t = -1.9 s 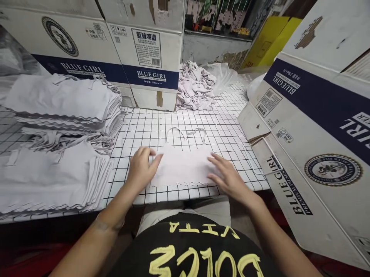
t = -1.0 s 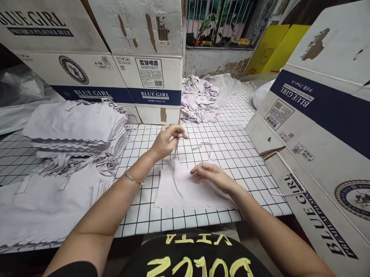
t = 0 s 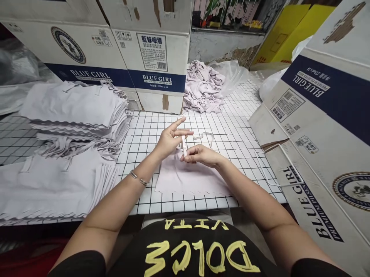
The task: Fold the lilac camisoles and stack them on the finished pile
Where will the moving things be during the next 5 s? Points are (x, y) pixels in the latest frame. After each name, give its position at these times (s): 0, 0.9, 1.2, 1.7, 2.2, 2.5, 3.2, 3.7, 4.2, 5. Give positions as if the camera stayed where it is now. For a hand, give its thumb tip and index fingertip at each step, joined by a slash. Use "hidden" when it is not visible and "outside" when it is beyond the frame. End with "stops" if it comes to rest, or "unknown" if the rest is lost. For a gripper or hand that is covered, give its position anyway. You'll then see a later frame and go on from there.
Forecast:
lilac camisole: (192, 174) (191, 176) (191, 176) (189, 175) (188, 176) (188, 176) (193, 177) (195, 177) (201, 179) (193, 180)
left hand: (183, 138)/(185, 119) (184, 165)/(181, 167) (184, 164)/(180, 168) (181, 165)/(177, 167) (181, 164)/(177, 168) (180, 166)/(177, 164) (218, 142)/(209, 147) (226, 114)/(228, 115) (220, 141)/(231, 143) (205, 170)/(204, 169)
right hand: (185, 159)/(185, 161) (181, 158)/(185, 160) (180, 160)/(186, 162) (179, 158)/(186, 159) (178, 161)/(184, 162) (181, 161)/(186, 161) (200, 191)/(194, 173) (206, 193)/(198, 175) (225, 155)/(221, 155) (212, 160)/(211, 160)

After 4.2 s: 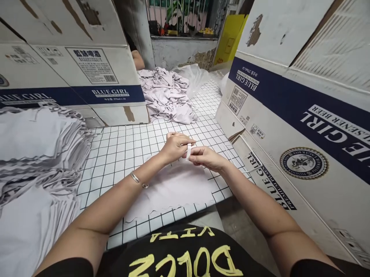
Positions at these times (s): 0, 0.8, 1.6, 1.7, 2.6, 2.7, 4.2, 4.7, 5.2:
lilac camisole: (172, 188) (169, 189) (169, 190) (170, 190) (170, 190) (170, 190) outside outside outside
left hand: (186, 144)/(196, 144) (180, 176)/(179, 175) (183, 175)/(182, 177) (183, 175)/(182, 178) (182, 176)/(182, 180) (181, 177)/(182, 180) outside unknown
right hand: (188, 158)/(188, 159) (182, 165)/(183, 164) (181, 169)/(183, 169) (181, 170)/(182, 170) (181, 173)/(181, 173) (181, 174)/(181, 174) outside (29, 275)/(25, 263) (187, 122)/(188, 122)

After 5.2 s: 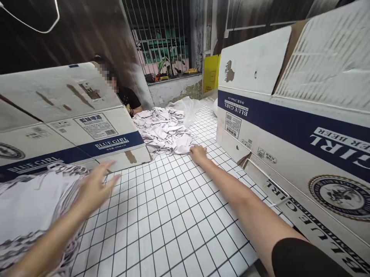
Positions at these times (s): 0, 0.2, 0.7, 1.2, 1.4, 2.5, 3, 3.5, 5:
lilac camisole: (183, 145) (186, 159) (185, 201) (175, 183) (176, 185) (185, 191) (190, 203) (171, 198) (177, 228)
right hand: (188, 154)/(189, 154) (185, 181)/(187, 184) (196, 189)/(197, 182) (186, 182)/(191, 176) (169, 189)/(174, 178) (188, 168)/(176, 176) (217, 186)/(215, 172) (192, 196)/(199, 187) (158, 213)/(166, 210)

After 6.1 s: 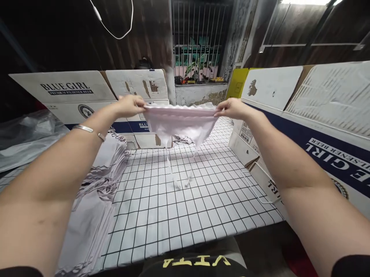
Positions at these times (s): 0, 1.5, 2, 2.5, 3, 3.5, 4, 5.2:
lilac camisole: (181, 125) (191, 202) (189, 202) (184, 204) (186, 205) (187, 207) (187, 207) (186, 213)
right hand: (211, 116)/(216, 115) (183, 243)/(174, 213) (184, 170)/(181, 174) (177, 176)/(179, 179) (179, 184)/(182, 184) (178, 193)/(179, 194) (178, 194)/(178, 195) (198, 219)/(192, 198)

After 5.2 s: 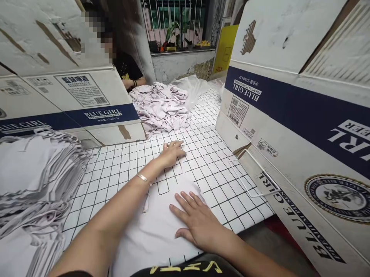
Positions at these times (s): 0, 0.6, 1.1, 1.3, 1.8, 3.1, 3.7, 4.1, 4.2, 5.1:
lilac camisole: (162, 227) (160, 227) (162, 247) (161, 241) (167, 215) (163, 247) (161, 234) stops
lilac camisole: hidden hidden hidden hidden (174, 124) (185, 141) stops
left hand: (177, 155)/(184, 154) (162, 153)/(156, 153) (180, 178)/(191, 170) (186, 168)/(190, 171) (176, 132)/(176, 128) (186, 173)/(189, 175) (182, 206)/(181, 206) stops
right hand: (175, 236)/(169, 206) (175, 222)/(171, 199) (183, 179)/(182, 185) (188, 192)/(188, 194) (190, 220)/(186, 216) (184, 196)/(186, 195) (182, 191)/(185, 187) (181, 202)/(183, 196) (181, 203)/(184, 196) (180, 199)/(183, 197)

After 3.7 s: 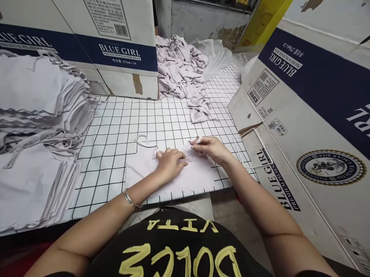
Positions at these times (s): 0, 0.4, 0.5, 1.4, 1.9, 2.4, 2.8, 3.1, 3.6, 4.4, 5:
lilac camisole: (172, 173) (172, 173) (172, 173) (171, 173) (167, 173) outside outside outside outside (3, 182) (3, 182)
lilac camisole: (199, 109) (199, 109) (199, 109) (199, 109) (199, 109) (199, 109) (199, 109) (199, 109) (201, 98) (182, 153) (177, 150)
left hand: (187, 161)/(185, 162) (188, 161)/(187, 163) (188, 161)/(186, 164) (188, 161)/(186, 163) (132, 178)/(120, 186) outside outside outside (125, 91)/(125, 83) (163, 133)/(161, 134) (176, 157)/(173, 155)
right hand: (193, 147)/(194, 146) (189, 156)/(190, 153) (189, 157)/(191, 153) (187, 156)/(189, 154) (209, 164)/(215, 165) (62, 88)/(56, 82) (33, 192)/(37, 193) (12, 242)/outside (187, 114)/(190, 111) (212, 136)/(213, 136) (199, 149)/(199, 141)

